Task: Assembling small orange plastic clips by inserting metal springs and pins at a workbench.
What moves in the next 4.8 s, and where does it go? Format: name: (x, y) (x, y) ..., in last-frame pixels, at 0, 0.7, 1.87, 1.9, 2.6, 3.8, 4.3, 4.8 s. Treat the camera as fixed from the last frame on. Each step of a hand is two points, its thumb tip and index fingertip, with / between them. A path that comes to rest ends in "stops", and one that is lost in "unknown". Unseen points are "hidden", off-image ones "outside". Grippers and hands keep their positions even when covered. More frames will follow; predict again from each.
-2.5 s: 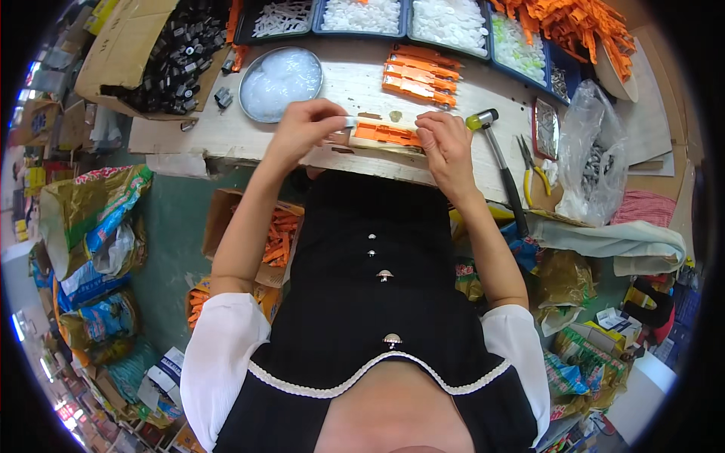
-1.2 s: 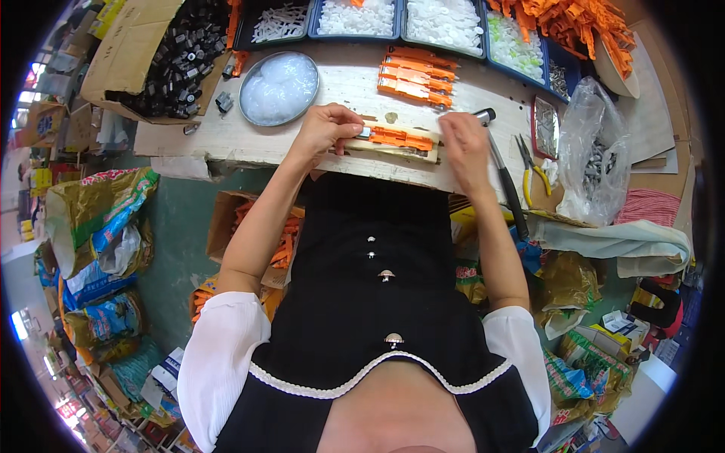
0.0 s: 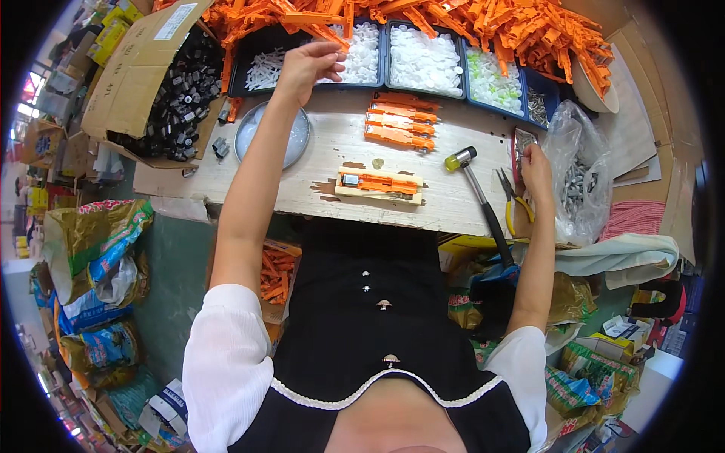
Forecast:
small white plastic gear: (343, 52) (372, 161) (368, 181) (368, 181) (361, 170) hidden hidden hidden
left hand: (336, 54)/(340, 49) (365, 161)/(369, 155) (365, 187)/(370, 170) (366, 186)/(370, 170) (361, 171)/(361, 159) (374, 160)/(368, 148) (406, 67)/(408, 66) (414, 49)/(409, 48)
right hand: (527, 157)/(527, 152) (441, 150)/(438, 145) (382, 168)/(382, 166) (388, 167)/(387, 164) (381, 169)/(385, 169) (437, 160)/(439, 156) (451, 168)/(453, 166) (454, 165)/(455, 161)

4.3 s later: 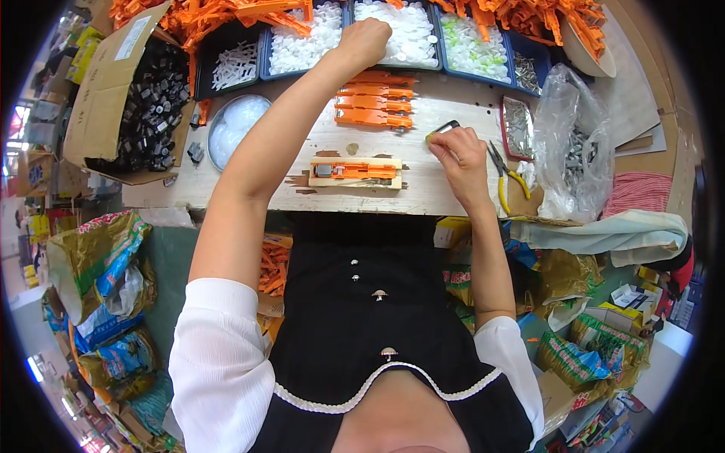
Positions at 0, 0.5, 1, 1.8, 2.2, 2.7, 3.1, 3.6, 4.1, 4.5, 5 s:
white plastic wheel: hidden (375, 32) (383, 91) (345, 170) (346, 168) hidden hidden hidden hidden hidden hidden
small white plastic gear: hidden hidden hidden hidden hidden hidden hidden hidden hidden (452, 52) (395, 133)
small white plastic piece: hidden hidden hidden hidden hidden hidden hidden hidden hidden (460, 85) (448, 96)
thin metal pin: hidden hidden hidden hidden hidden hidden hidden hidden hidden (489, 110) (411, 131)
left hand: (377, 43)/(379, 42) (382, 23)/(377, 23) (378, 94)/(381, 88) (340, 170)/(342, 166) (342, 175)/(339, 158) (353, 171)/(351, 160) (464, 66)/(464, 59) (460, 47)/(466, 45) (472, 44)/(470, 44) (451, 48)/(451, 49) (390, 128)/(396, 126)
right hand: (433, 147)/(434, 144) (435, 144)/(437, 139) (429, 120)/(424, 115) (358, 163)/(356, 156) (358, 174)/(357, 168) (465, 127)/(463, 121) (509, 130)/(512, 125) (516, 128)/(511, 123) (518, 126)/(516, 121) (495, 112)/(493, 107) (426, 134)/(425, 128)

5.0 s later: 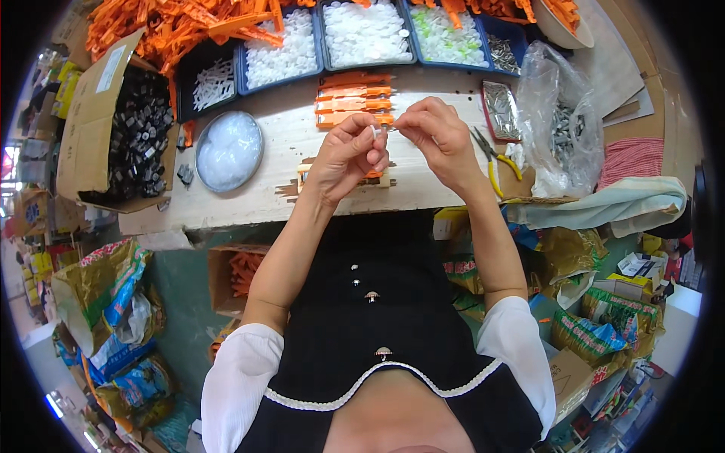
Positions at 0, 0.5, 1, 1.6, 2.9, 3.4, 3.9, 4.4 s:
small white plastic gear: (375, 133) (356, 155) (348, 178) hidden hidden (339, 176) hidden hidden
small white plastic piece: (426, 89) (414, 104) stops
thin metal pin: (391, 129) (361, 151) hidden hidden hidden hidden hidden hidden
left hand: (369, 129)/(375, 125) (351, 158)/(353, 148) (341, 184)/(345, 176) (327, 181)/(330, 176) (336, 175)/(339, 174) (333, 180)/(330, 173) stops
right hand: (406, 129)/(404, 124) (371, 151)/(366, 148) (355, 170)/(346, 167) (372, 168)/(364, 163) (367, 171)/(360, 164) (349, 177)/(351, 171) (350, 173)/(353, 170) (357, 175)/(359, 171)

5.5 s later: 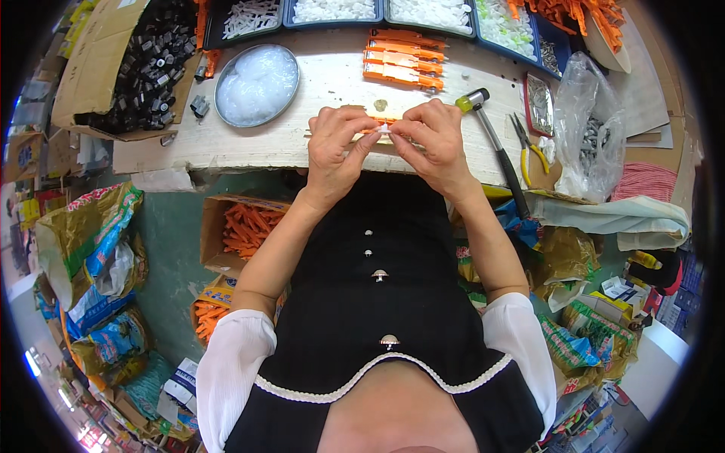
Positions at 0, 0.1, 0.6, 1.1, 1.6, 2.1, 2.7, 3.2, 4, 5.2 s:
left hand: (377, 135)/(375, 124) (378, 136)/(377, 122) (380, 138)/(380, 121) (372, 128)/(369, 116) (375, 134)/(375, 130) (375, 132)/(376, 126) (380, 128)/(379, 127) (374, 135)/(378, 128) (255, 16)/(254, 9) (252, 113)/(253, 104)
right hand: (396, 138)/(396, 130) (396, 139)/(396, 130) (392, 139)/(391, 130) (400, 127)/(400, 121) (391, 131)/(392, 126) (393, 130)/(390, 124) (512, 123)/(512, 118) (573, 149)/(578, 144) (578, 142)/(582, 141) (593, 148)/(602, 143)

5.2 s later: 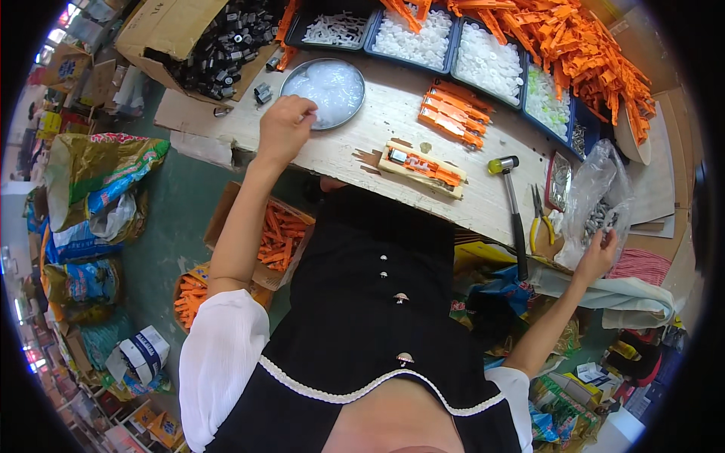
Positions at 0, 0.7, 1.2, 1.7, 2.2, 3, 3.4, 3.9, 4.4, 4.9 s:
white plastic plunger rod: (314, 112) (407, 143) (410, 151) (419, 162) (429, 167) (429, 169) (429, 170) hidden hidden hidden
long metal spring: (600, 232) (444, 163) (435, 162) (442, 171) (452, 177) stops
left hand: (313, 117)/(316, 109) (396, 141)/(401, 136) (400, 143)/(406, 140) (418, 154)/(420, 154) (423, 172)/(425, 156) (421, 172)/(424, 167) (420, 172)/(423, 170) (420, 171)/(423, 169) (415, 175)/(418, 171) (412, 175)/(415, 172)
right hand: (599, 230)/(608, 227) (437, 174)/(443, 159) (437, 176)/(442, 162) (452, 185)/(453, 173) (462, 184)/(461, 179) (455, 179)/(459, 179) (448, 178)/(456, 179) (445, 175)/(451, 176) (555, 124)/(554, 123) (559, 114)/(558, 113)

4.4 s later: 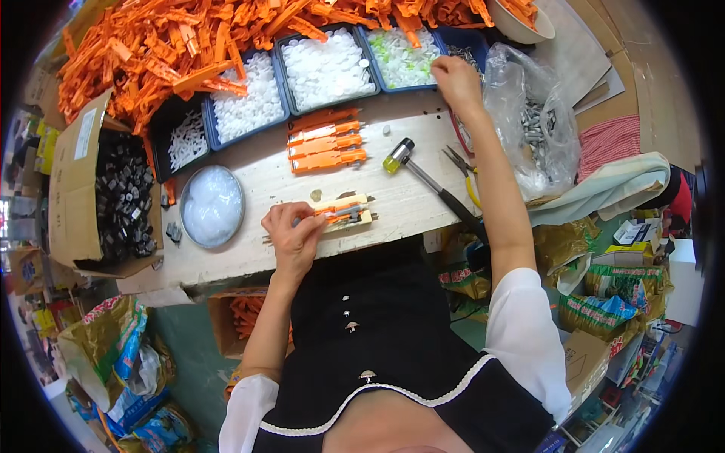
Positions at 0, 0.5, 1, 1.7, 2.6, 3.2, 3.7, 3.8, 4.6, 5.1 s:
mallet with yellow tip and black handle: (433, 186) (433, 186) (433, 186) (433, 186) (433, 186) (433, 186) (433, 186) (433, 186) (404, 225) (402, 218)
orange plastic housing cover: hidden hidden hidden (389, 27) (329, 114) (311, 214) (328, 210) stops
left hand: (324, 223)/(322, 220) (321, 225)/(320, 222) (319, 224)/(318, 219) (325, 223)/(324, 220) (325, 219)/(316, 205) (302, 229)/(290, 206) (296, 228)/(313, 215) (296, 228)/(316, 216) (296, 224)/(326, 214) (297, 220)/(312, 194)
right hand: (430, 72)/(429, 70) (427, 59)/(427, 58) (526, 110)/(525, 108) (396, 38)/(392, 34) (331, 127)/(341, 119) (316, 220)/(311, 208) (380, 182)/(384, 160) (420, 173)/(428, 158) (380, 215)/(380, 204) (371, 215)/(374, 207)

